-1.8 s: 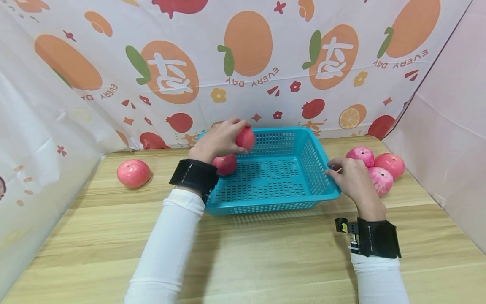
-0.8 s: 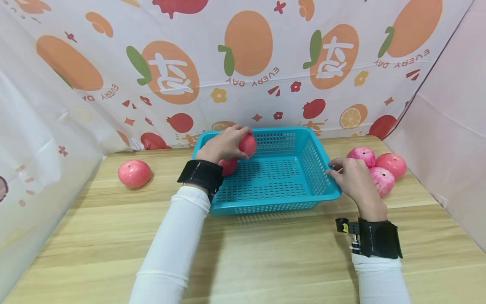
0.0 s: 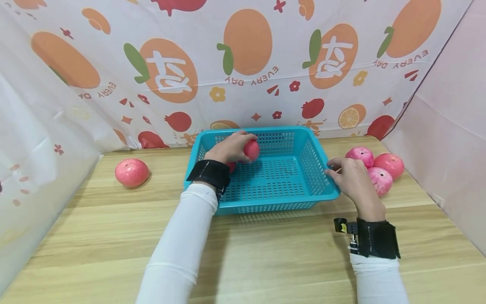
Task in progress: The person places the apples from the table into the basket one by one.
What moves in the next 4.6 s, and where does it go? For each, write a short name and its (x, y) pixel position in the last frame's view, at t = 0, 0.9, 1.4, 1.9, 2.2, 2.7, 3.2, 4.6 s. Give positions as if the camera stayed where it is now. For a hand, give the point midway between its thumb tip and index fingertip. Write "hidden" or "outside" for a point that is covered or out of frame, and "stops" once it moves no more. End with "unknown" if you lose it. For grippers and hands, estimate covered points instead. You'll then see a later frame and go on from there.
red apple: (249, 151) (251, 160) stops
left hand: (242, 150) (245, 160) (243, 160) (242, 158) (242, 157) (247, 148) (238, 140) (210, 132)

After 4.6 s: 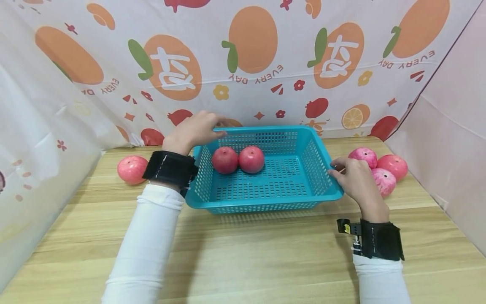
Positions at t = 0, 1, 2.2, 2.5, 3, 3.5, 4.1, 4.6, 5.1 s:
left hand: (214, 130) (190, 132) (167, 140) (163, 142) (156, 147) (149, 151) (135, 153) (130, 162) (130, 166)

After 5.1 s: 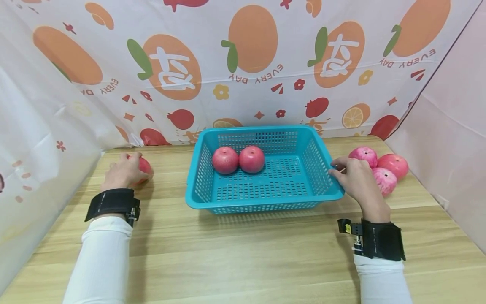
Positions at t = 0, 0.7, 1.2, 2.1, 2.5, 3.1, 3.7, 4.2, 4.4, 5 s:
red apple: (137, 170) (138, 168) (146, 157) (155, 142) (161, 138) (173, 134) (183, 133) (194, 130) (198, 129) (209, 127)
left hand: (129, 166) (131, 166) (137, 155) (147, 141) (153, 136) (164, 131) (175, 131) (185, 130) (189, 128) (199, 126)

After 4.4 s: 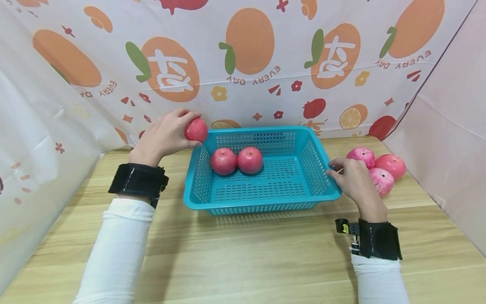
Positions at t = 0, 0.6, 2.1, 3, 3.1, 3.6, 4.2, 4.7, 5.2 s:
red apple: (195, 130) (206, 128) (229, 126) (241, 127) (242, 127) (248, 130) (256, 134) (261, 136) (266, 140)
left hand: (187, 130) (197, 128) (222, 126) (234, 127) (235, 128) (241, 130) (248, 133) (255, 136) (259, 139)

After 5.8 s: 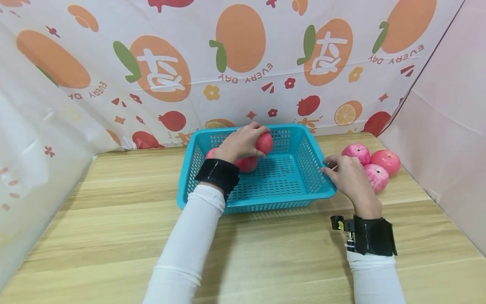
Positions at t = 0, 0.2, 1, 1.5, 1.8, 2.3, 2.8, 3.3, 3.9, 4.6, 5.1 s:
red apple: (263, 143) (265, 144) (272, 149) (273, 155) stops
left hand: (256, 144) (259, 144) (266, 150) (268, 156) (267, 157) (265, 154) (268, 151) (256, 148) (244, 146) (230, 144) (208, 145)

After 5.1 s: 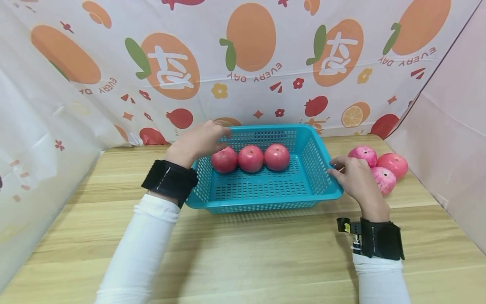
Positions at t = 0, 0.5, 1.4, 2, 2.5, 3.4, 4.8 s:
left hand: (216, 143) (191, 152) (184, 159) stops
right hand: (318, 168) (318, 167) (319, 168) (318, 169) (318, 166) (356, 161) (360, 174)

